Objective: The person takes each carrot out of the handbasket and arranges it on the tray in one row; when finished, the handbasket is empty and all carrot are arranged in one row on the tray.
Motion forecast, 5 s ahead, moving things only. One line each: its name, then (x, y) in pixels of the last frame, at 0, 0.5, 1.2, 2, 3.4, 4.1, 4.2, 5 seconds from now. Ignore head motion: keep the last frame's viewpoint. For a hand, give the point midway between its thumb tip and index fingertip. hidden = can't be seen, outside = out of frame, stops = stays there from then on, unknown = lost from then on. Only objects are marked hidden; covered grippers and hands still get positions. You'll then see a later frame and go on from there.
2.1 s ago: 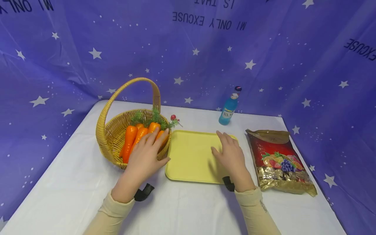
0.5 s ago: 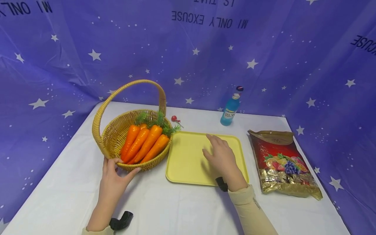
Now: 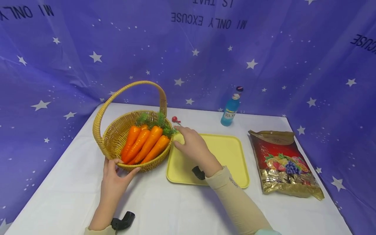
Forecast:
orange carrot with green top: (150, 143) (150, 143) (144, 147) (163, 135) (167, 162) stops
orange carrot with green top: (157, 148) (157, 148) (157, 148) (157, 148) (157, 148) (157, 148) (157, 148) (144, 157)
right hand: (172, 135) (153, 131) (142, 132) (160, 120) (170, 146) (177, 138) (177, 135) (154, 145)

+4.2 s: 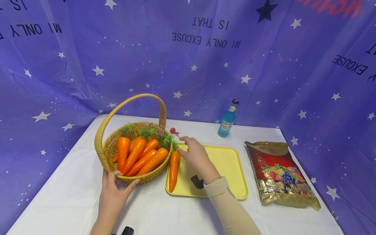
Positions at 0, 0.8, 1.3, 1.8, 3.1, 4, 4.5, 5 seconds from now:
orange carrot with green top: (154, 161) (149, 165) (145, 169) (148, 165) (154, 148) (185, 147) (188, 166) (184, 167)
right hand: (177, 145) (153, 155) (148, 157) (146, 152) (147, 142) (181, 144) (183, 160) (179, 161)

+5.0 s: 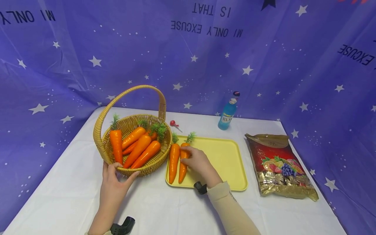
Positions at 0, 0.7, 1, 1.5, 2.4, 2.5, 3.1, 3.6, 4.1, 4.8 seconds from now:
orange carrot with green top: (147, 154) (147, 154) (147, 154) (145, 154) (139, 158) (141, 157) (144, 148) (150, 146) (186, 142) (203, 161)
right hand: (179, 154) (180, 150) (169, 142) (149, 143) (142, 146) (142, 145) (141, 138) (151, 133) (188, 133) (203, 151)

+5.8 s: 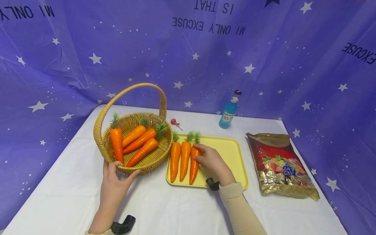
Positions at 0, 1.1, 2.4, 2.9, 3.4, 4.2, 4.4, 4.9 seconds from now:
orange carrot with green top: (144, 151) (144, 151) (140, 154) (139, 154) (136, 154) (133, 147) (135, 142) (176, 135)
right hand: (192, 151) (170, 140) (145, 145) (143, 146) (140, 144) (135, 136) (140, 132) (183, 128)

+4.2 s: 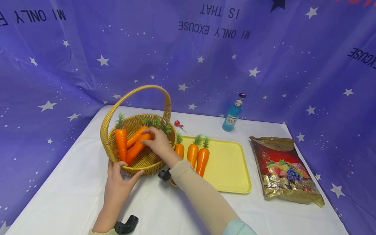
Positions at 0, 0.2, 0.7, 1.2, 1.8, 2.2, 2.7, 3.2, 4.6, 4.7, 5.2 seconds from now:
orange carrot with green top: (138, 147) (141, 142) (182, 136) (217, 158) (210, 165) (210, 166) (211, 168) (213, 161) stops
right hand: (140, 137) (145, 132) (188, 130) (220, 148) (210, 154) (208, 152) (208, 148) (190, 140) (147, 138) (147, 138) (147, 135)

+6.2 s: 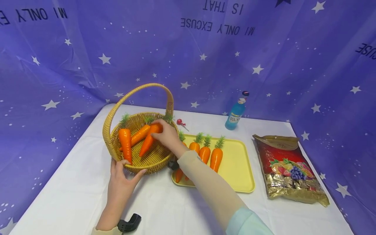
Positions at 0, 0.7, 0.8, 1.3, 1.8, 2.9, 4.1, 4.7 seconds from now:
orange carrot with green top: (150, 138) (190, 140) (203, 142) (229, 164) (220, 167) (222, 163) stops
right hand: (150, 128) (192, 131) (205, 133) (229, 154) (218, 156) (215, 144) (151, 122) (144, 122)

